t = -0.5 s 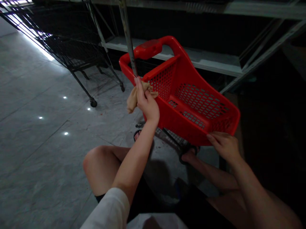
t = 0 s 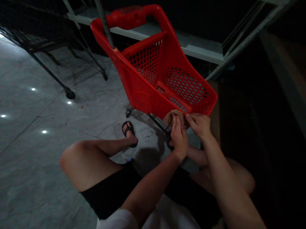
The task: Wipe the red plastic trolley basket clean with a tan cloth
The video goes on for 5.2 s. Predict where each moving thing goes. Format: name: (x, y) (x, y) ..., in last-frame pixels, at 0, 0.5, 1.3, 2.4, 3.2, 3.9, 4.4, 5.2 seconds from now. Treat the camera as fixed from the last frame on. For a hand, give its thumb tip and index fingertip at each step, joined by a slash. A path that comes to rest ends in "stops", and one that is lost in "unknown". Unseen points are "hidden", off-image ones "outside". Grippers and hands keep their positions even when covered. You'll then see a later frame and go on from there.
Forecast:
red plastic shopping trolley: (159, 76) (159, 76) (159, 77) (170, 79) (177, 74) (178, 73) (183, 71) (196, 82)
tan cloth: (174, 118) (168, 120) (155, 115) (126, 99) (159, 82) (160, 91) (175, 75) (174, 68)
left hand: (181, 125)/(179, 112) (174, 121)/(169, 113) (162, 121)/(156, 110) (128, 99)/(120, 93) (155, 81)/(148, 73) (160, 92)/(154, 84) (181, 80)/(181, 81) (173, 81)/(178, 79)
right hand: (186, 113)/(185, 120) (178, 111)/(179, 118) (182, 112)/(182, 119) (202, 108)/(203, 114) (203, 100)/(202, 108) (196, 102)/(197, 106) (210, 96)/(206, 100) (214, 94)/(208, 100)

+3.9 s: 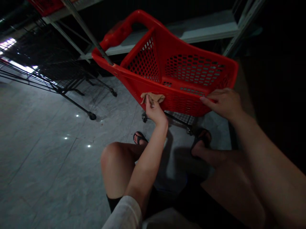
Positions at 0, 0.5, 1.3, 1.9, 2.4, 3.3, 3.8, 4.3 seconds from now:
red plastic shopping trolley: (168, 73) (169, 71) (183, 81) (183, 86) (183, 94) (176, 105) (178, 104) (185, 93)
tan cloth: (153, 98) (160, 80) (146, 78) (139, 95) (167, 112) (223, 135) (237, 125) (213, 122)
left hand: (153, 100)/(145, 94) (168, 82)/(170, 82) (148, 92)/(157, 85) (133, 96)/(139, 87) (140, 117)/(149, 110) (217, 164)/(258, 158) (192, 121)/(172, 125) (209, 140)/(207, 116)
right hand: (199, 99)/(203, 102) (214, 87)/(213, 93) (217, 85)/(213, 93) (185, 96)/(182, 92) (190, 92)/(185, 97) unknown

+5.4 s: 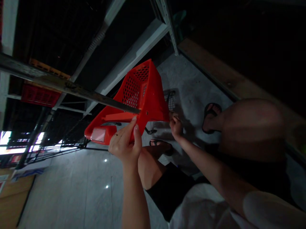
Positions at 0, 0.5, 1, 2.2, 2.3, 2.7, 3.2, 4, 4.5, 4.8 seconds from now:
red plastic shopping trolley: (136, 102) (135, 102) (130, 107) (128, 118) (132, 118) (144, 112) (146, 108) (143, 100) (136, 106) (130, 106)
tan cloth: (172, 116) (164, 105) (163, 104) (134, 127) (145, 118) (160, 94) (186, 65) (191, 38) (154, 75) (144, 73)
left hand: (134, 127)/(137, 118) (134, 127)/(138, 119) (140, 118)/(142, 117) (133, 128)/(125, 115) (136, 131)/(124, 117) (148, 125)/(139, 123) (152, 121)/(142, 121) (148, 118)/(139, 118) (141, 126)/(136, 112) (142, 116)/(136, 110)
right hand: (169, 112)/(169, 114) (164, 109)/(160, 108) (160, 110)/(156, 109) (143, 127)/(124, 121) (154, 120)/(138, 116) (168, 96)/(152, 94) (189, 72)/(173, 73) (198, 54)/(181, 54) (168, 88)/(151, 89) (157, 88)/(139, 87)

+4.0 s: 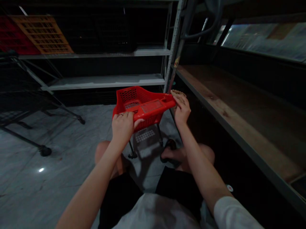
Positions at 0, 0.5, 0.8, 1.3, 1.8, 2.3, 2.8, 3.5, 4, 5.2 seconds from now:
red plastic shopping trolley: (142, 107) (136, 108) (130, 106) (125, 107) (125, 108) (126, 107) (127, 108) (130, 105) (129, 104) (139, 98)
tan cloth: (178, 95) (157, 98) (152, 94) (155, 95) (139, 103) (163, 88) (151, 113) (145, 115) (147, 127) (135, 123)
left hand: (142, 117)/(132, 117) (133, 121)/(134, 111) (134, 117)/(131, 111) (125, 115)/(124, 110) (126, 113)/(125, 117) (126, 113)/(126, 116) (124, 114)/(123, 118) (128, 112)/(127, 115) (122, 112)/(126, 109) (138, 119)/(138, 117)
right hand: (178, 102)/(172, 98) (160, 108)/(151, 104) (154, 105)/(145, 99) (160, 100)/(152, 98) (142, 111)/(134, 109) (167, 96)/(163, 87) (152, 116)/(152, 106) (144, 115)/(142, 112) (146, 129)/(143, 128) (208, 136)/(204, 134)

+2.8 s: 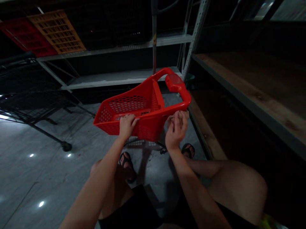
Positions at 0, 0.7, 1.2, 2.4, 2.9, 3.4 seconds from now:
red plastic shopping trolley: (141, 109) (145, 107) (143, 106) (155, 98) (172, 101) hidden
tan cloth: (172, 119) (163, 120) (163, 132) (150, 128) (177, 137) hidden
left hand: (137, 117)/(136, 121) (142, 115)/(141, 118) (136, 116)/(140, 111) (153, 124)/(153, 121) (182, 131)/(177, 128) unknown
right hand: (172, 123)/(175, 112) (162, 120)/(159, 116) (162, 133)/(158, 132) (270, 164)/(260, 157) unknown

